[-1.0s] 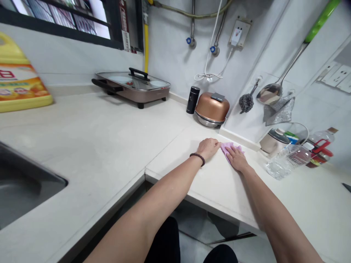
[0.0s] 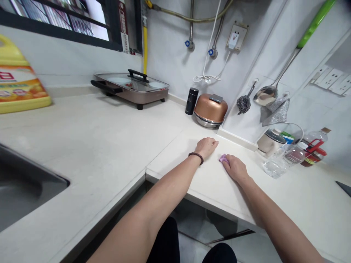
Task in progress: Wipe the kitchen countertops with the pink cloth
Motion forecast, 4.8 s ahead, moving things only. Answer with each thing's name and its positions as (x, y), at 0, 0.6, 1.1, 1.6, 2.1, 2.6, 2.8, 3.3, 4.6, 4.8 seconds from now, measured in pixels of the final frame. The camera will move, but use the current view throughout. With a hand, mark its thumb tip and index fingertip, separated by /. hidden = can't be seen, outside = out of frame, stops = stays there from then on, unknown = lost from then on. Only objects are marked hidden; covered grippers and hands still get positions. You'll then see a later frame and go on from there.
pink cloth: (224, 159) (218, 146) (213, 138) (199, 183) (249, 165) (231, 144) (240, 154) (271, 187) (275, 201) (302, 209)
left hand: (217, 141)/(216, 148) (210, 129)/(214, 135) (209, 126)/(213, 134) (205, 124)/(208, 132) (216, 133)/(217, 141) (221, 141)/(219, 149) (219, 141)/(217, 148) (216, 139)/(216, 146) stops
right hand: (223, 161)/(224, 162) (209, 151)/(211, 151) (213, 138)/(215, 138) (200, 186)/(202, 184) (248, 167)/(250, 169) (231, 143)/(233, 145) (216, 145)/(218, 145) (270, 186)/(271, 187) (274, 200)/(273, 201) (301, 207)/(302, 209)

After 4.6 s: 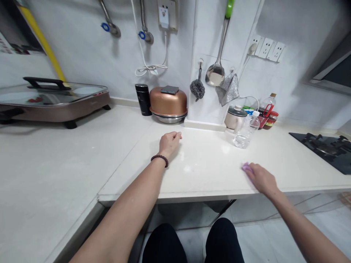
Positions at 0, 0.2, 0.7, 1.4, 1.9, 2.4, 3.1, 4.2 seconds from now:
pink cloth: (247, 168) (268, 165) (226, 151) (194, 156) (196, 155) (195, 156) (195, 153) (176, 129)
left hand: (180, 133)/(181, 140) (180, 133)/(181, 140) (181, 133)/(182, 140) (191, 142)/(190, 143) (192, 157)/(200, 146) (191, 156)/(198, 153) (194, 155)/(198, 155) (178, 131)/(179, 129)
right hand: (245, 168)/(246, 169) (266, 164)/(268, 165) (224, 150)/(228, 151) (197, 144)/(193, 147) (207, 139)/(204, 141) (205, 141)/(202, 143) (204, 142)/(201, 145) (198, 146)/(196, 149)

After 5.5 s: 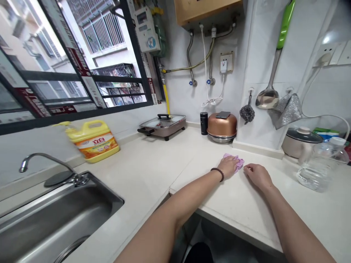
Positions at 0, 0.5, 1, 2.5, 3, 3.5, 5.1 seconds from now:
pink cloth: (236, 162) (215, 146) (201, 139) (183, 158) (177, 159) (177, 159) (222, 160)
clear plastic water bottle: (322, 166) (322, 166) (322, 166) (322, 166) hidden hidden (262, 157)
left hand: (237, 165)/(241, 161) (215, 148)/(218, 146) (202, 139)/(204, 138) (184, 160)/(187, 156) (177, 161)/(181, 156) (178, 162)/(181, 157) (222, 166)/(225, 160)
right hand: (246, 168)/(244, 171) (245, 169)/(243, 173) (242, 171)/(242, 175) (307, 169)/(322, 174) unknown

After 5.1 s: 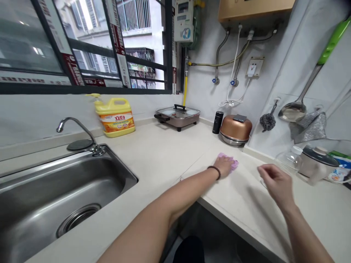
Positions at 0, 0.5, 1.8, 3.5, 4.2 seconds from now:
pink cloth: (231, 162) (215, 144) (225, 152) (182, 135) (175, 134)
left hand: (231, 168)/(234, 163) (215, 147)/(218, 144) (225, 154)/(230, 152) (182, 136)/(184, 134) (181, 137)/(183, 135)
right hand: (264, 167)/(267, 166) (250, 170)/(250, 175) (243, 172)/(242, 177) (243, 179)/(244, 184) (239, 178)/(240, 182)

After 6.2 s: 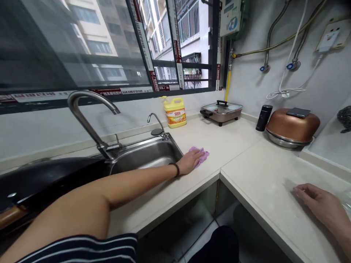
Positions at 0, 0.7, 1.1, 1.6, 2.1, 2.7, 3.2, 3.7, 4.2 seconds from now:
pink cloth: (201, 156) (189, 139) (232, 153) (200, 178) (232, 174) (282, 168) (278, 162) (292, 162) hidden
left hand: (199, 159)/(205, 154) (191, 140)/(193, 137) (229, 156)/(235, 152) (197, 185)/(209, 177) (231, 182)/(241, 180) (285, 172)/(291, 170) (281, 165)/(285, 162) (296, 164)/(299, 161) unknown
right hand: (294, 189)/(297, 192) (288, 186)/(290, 189) (292, 186)/(293, 190) (294, 186)/(294, 190) (294, 182)/(291, 185) (302, 183)/(300, 187) (298, 184)/(295, 186) (281, 183)/(283, 185) (306, 177)/(301, 180)

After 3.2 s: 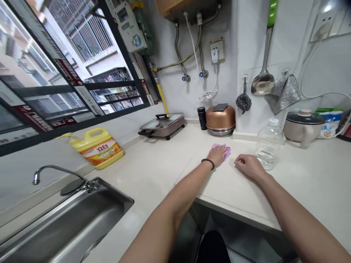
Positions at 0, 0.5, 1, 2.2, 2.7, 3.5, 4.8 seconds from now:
pink cloth: (223, 151) (232, 146) hidden (199, 152) (228, 178) (197, 152) (227, 149)
left hand: (225, 153)/(228, 148) (234, 146)/(236, 142) unknown
right hand: (236, 162)/(236, 165) (224, 169)/(226, 170) (234, 156)/(234, 159) (241, 151)/(240, 157) (239, 151)/(238, 158) (239, 152)/(240, 160) (237, 154)/(240, 163)

